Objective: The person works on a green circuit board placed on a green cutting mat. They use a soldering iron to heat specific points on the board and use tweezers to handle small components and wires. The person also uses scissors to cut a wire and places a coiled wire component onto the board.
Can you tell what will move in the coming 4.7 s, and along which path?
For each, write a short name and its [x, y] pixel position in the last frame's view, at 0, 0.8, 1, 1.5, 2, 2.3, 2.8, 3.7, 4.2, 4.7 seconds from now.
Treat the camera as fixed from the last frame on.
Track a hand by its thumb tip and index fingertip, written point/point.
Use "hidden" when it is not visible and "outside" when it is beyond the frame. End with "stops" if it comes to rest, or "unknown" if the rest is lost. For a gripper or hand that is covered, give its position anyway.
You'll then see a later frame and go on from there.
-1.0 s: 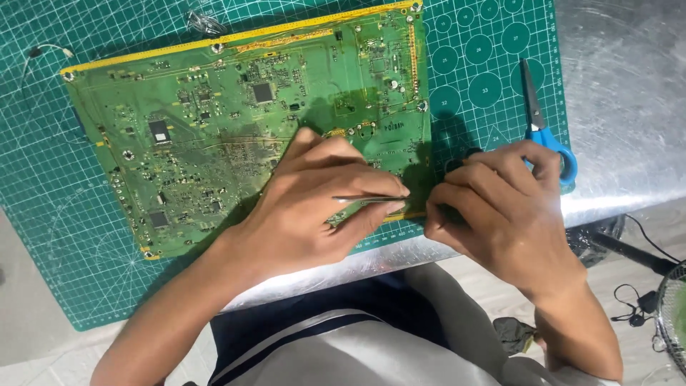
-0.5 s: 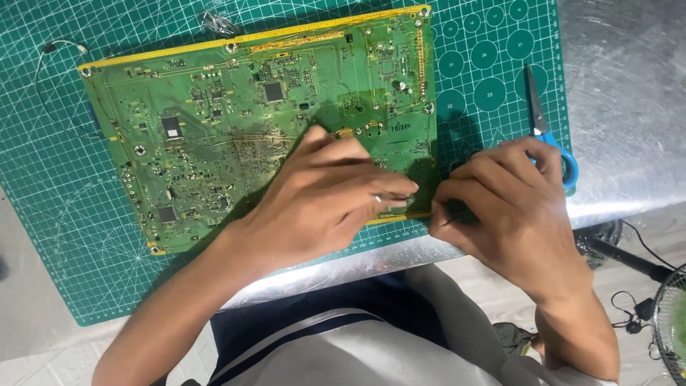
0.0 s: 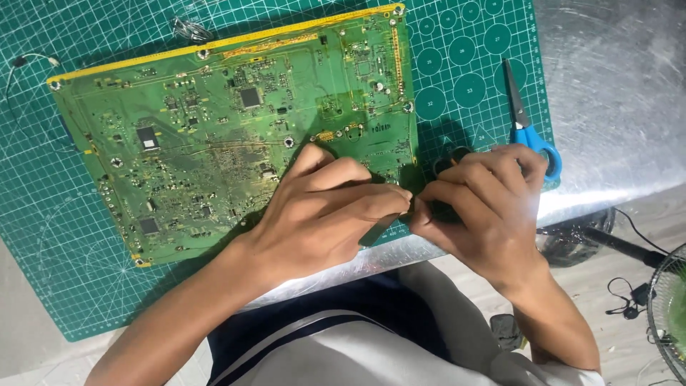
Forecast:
metal tweezers: [361, 214] [359, 238] [355, 230] [355, 231] [351, 229] [357, 230] [353, 234] [353, 232] [346, 229] [343, 230]
left hand: [382, 188]/[403, 203] [393, 220]/[386, 217] [384, 216]/[383, 216] [389, 214]/[390, 210] [384, 212]/[388, 208] [391, 212]/[398, 211] [387, 216]/[392, 212] [380, 211]/[390, 209] [374, 208]/[387, 208] [373, 209]/[386, 211]
right hand: [416, 188]/[429, 193] [412, 200]/[429, 200] [411, 200]/[428, 202] [413, 198]/[427, 200] [410, 195]/[424, 197] [408, 195]/[424, 192] [410, 192]/[425, 190] [406, 191]/[418, 191] [438, 195]/[421, 195] [419, 210]/[413, 199]

